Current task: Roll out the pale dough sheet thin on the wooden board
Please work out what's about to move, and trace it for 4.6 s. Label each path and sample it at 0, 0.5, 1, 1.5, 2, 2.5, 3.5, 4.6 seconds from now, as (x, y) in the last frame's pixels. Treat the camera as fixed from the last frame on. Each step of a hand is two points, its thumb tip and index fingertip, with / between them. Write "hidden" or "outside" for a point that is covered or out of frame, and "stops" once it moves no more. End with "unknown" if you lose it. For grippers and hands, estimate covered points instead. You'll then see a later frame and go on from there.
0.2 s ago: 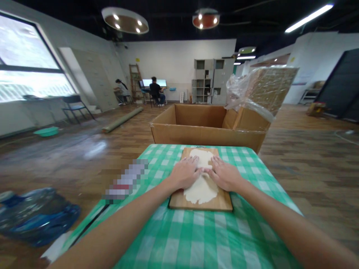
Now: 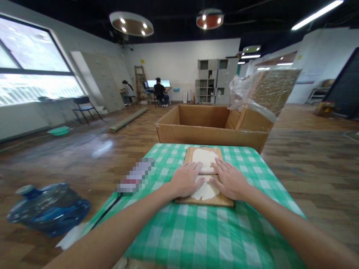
wooden rolling pin: (206, 171) (208, 181) (208, 190) (208, 201) (205, 166) (220, 139) (213, 146) (203, 169)
left hand: (206, 178)/(204, 165) (204, 204)/(204, 177) (204, 207)/(203, 184) (198, 205)/(201, 191) (183, 140)/(185, 144) (203, 154)/(199, 150) (193, 136)/(193, 137) (202, 165)/(201, 162)
right hand: (211, 179)/(213, 164) (219, 204)/(216, 179) (220, 207)/(214, 186) (229, 206)/(213, 195) (226, 172)/(219, 166) (225, 152)/(226, 154) (220, 155)/(221, 154) (205, 167)/(205, 160)

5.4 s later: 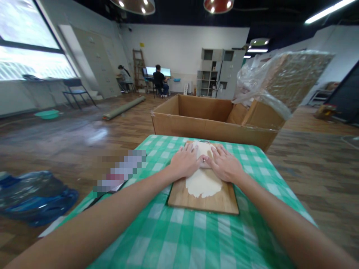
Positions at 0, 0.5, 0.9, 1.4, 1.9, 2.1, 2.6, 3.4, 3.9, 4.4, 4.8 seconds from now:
wooden rolling pin: (204, 164) (208, 184) (209, 203) (206, 189) (209, 197) (209, 203) (208, 194) (208, 194) (208, 207) (206, 172) (205, 170)
left hand: (204, 157)/(200, 149) (204, 196)/(201, 180) (196, 211)/(196, 187) (202, 191)/(198, 173) (199, 212)/(198, 187) (200, 221)/(199, 190) (202, 203)/(199, 180) (201, 193)/(199, 173) (200, 230)/(198, 187) (205, 162)/(197, 149) (204, 162)/(198, 150)
right hand: (206, 160)/(209, 151) (211, 205)/(217, 176) (219, 229)/(220, 195) (218, 185)/(216, 172) (223, 199)/(216, 181) (225, 214)/(219, 186) (219, 200)/(218, 177) (215, 198)/(217, 175) (215, 239)/(220, 192) (212, 161)/(210, 153) (213, 157)/(211, 153)

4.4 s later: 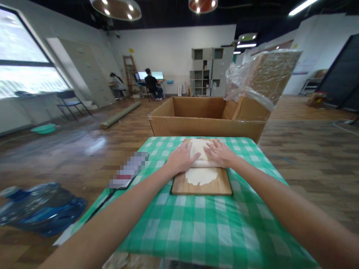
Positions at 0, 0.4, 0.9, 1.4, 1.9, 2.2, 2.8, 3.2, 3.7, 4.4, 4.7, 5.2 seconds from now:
wooden rolling pin: (202, 164) (201, 162) (201, 182) (202, 171) (200, 159) (200, 156) (202, 159) (203, 170) (206, 144) (226, 134) (226, 135) (230, 132)
pale dough sheet: (201, 161) (201, 161) (201, 161) (201, 161) (201, 161) (201, 161) (201, 161) (201, 161) (201, 161) (201, 161) (206, 160) (210, 152)
left hand: (199, 154)/(192, 145) (199, 155)/(194, 145) (200, 195)/(195, 169) (201, 168)/(194, 155) (199, 151)/(194, 141) (200, 148)/(196, 139) (201, 154)/(198, 146) (205, 188)/(203, 164) (195, 186)/(198, 175) (191, 182)/(198, 178) (193, 174)/(201, 169) (196, 150)/(203, 149)
right hand: (206, 153)/(204, 147) (207, 150)/(206, 147) (206, 191)/(209, 167) (204, 166)/(208, 156) (200, 151)/(206, 144) (201, 147)/(206, 144) (203, 155)/(201, 150) (209, 174)/(208, 161) (221, 157)/(221, 157) (233, 148)/(233, 150) (232, 149)/(233, 151) (236, 147)/(236, 149)

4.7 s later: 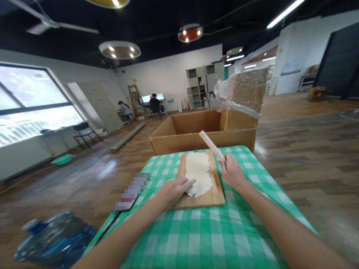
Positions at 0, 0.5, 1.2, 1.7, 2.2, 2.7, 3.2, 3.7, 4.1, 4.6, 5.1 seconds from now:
wooden rolling pin: (214, 148) (218, 145) (216, 147) (214, 149) (214, 149) (214, 148) (213, 149) (214, 149) (214, 149) (213, 150) (200, 159)
pale dough sheet: (198, 174) (197, 168) (192, 183) (193, 183) (192, 185) (191, 186) (192, 179) (194, 176) (193, 176) (197, 176) (193, 178)
left hand: (186, 189)/(194, 183) (183, 167)/(190, 165) (186, 160)/(185, 156) (182, 191)/(178, 178) (181, 178)/(177, 173) (193, 163)/(190, 161) (192, 155)/(190, 154) (183, 200)/(186, 191) (186, 197)/(187, 187) (190, 198)/(192, 193) (188, 202)/(193, 202)
right hand: (221, 160)/(222, 162) (224, 158)/(225, 160) (223, 160)/(224, 162) (221, 161)/(222, 163) (221, 161)/(222, 163) (221, 160)/(223, 163) (220, 161)/(222, 163) (220, 162)/(222, 164) (220, 161)/(222, 164) (220, 162)/(221, 164) (213, 170)/(213, 169)

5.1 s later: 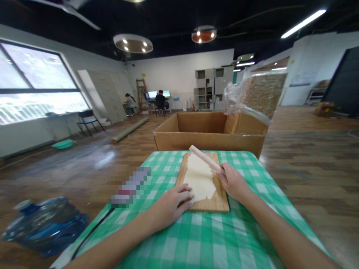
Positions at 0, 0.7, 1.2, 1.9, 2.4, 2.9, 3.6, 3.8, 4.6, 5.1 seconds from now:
wooden rolling pin: (206, 159) (222, 140) (201, 141) (200, 149) (199, 155) (200, 152) (200, 160) (201, 157) (201, 154) (200, 161)
left hand: (192, 203)/(197, 204) (192, 156)/(191, 152) (192, 156)/(191, 149) (180, 144)/(180, 140) (194, 152)/(193, 150) (194, 149)/(195, 150) (198, 166)/(192, 156) (198, 160)/(192, 155) (195, 152)/(196, 151) (197, 164)/(191, 157)
right hand: (219, 173)/(219, 172) (229, 150)/(230, 155) (210, 150)/(210, 151) (211, 155)/(212, 157) (205, 154)/(205, 150) (203, 145)/(209, 151) (207, 166)/(211, 155) (206, 162)/(210, 153) (205, 149)/(209, 151) (206, 169)/(210, 157)

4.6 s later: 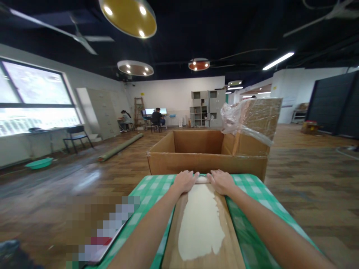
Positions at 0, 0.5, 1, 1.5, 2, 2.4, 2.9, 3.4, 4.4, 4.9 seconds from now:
wooden rolling pin: (203, 180) (203, 191) (203, 182) (204, 181) (206, 195) (206, 191) (202, 181) (205, 191) (200, 182) (203, 187)
left hand: (196, 178)/(197, 176) (201, 196)/(192, 186) (195, 180)/(198, 176) (196, 178)/(197, 176) (198, 199)/(194, 188) (198, 191)/(197, 188) (196, 176)/(199, 171) (198, 189)/(194, 186) (200, 175)/(192, 174) (200, 183)/(195, 182)
right hand: (208, 175)/(211, 176) (212, 203)/(215, 185) (209, 182)/(212, 176) (211, 178)/(211, 174) (218, 212)/(217, 191) (213, 198)/(214, 188) (205, 175)/(208, 174) (209, 196)/(214, 182) (202, 175)/(208, 173) (206, 183)/(212, 175)

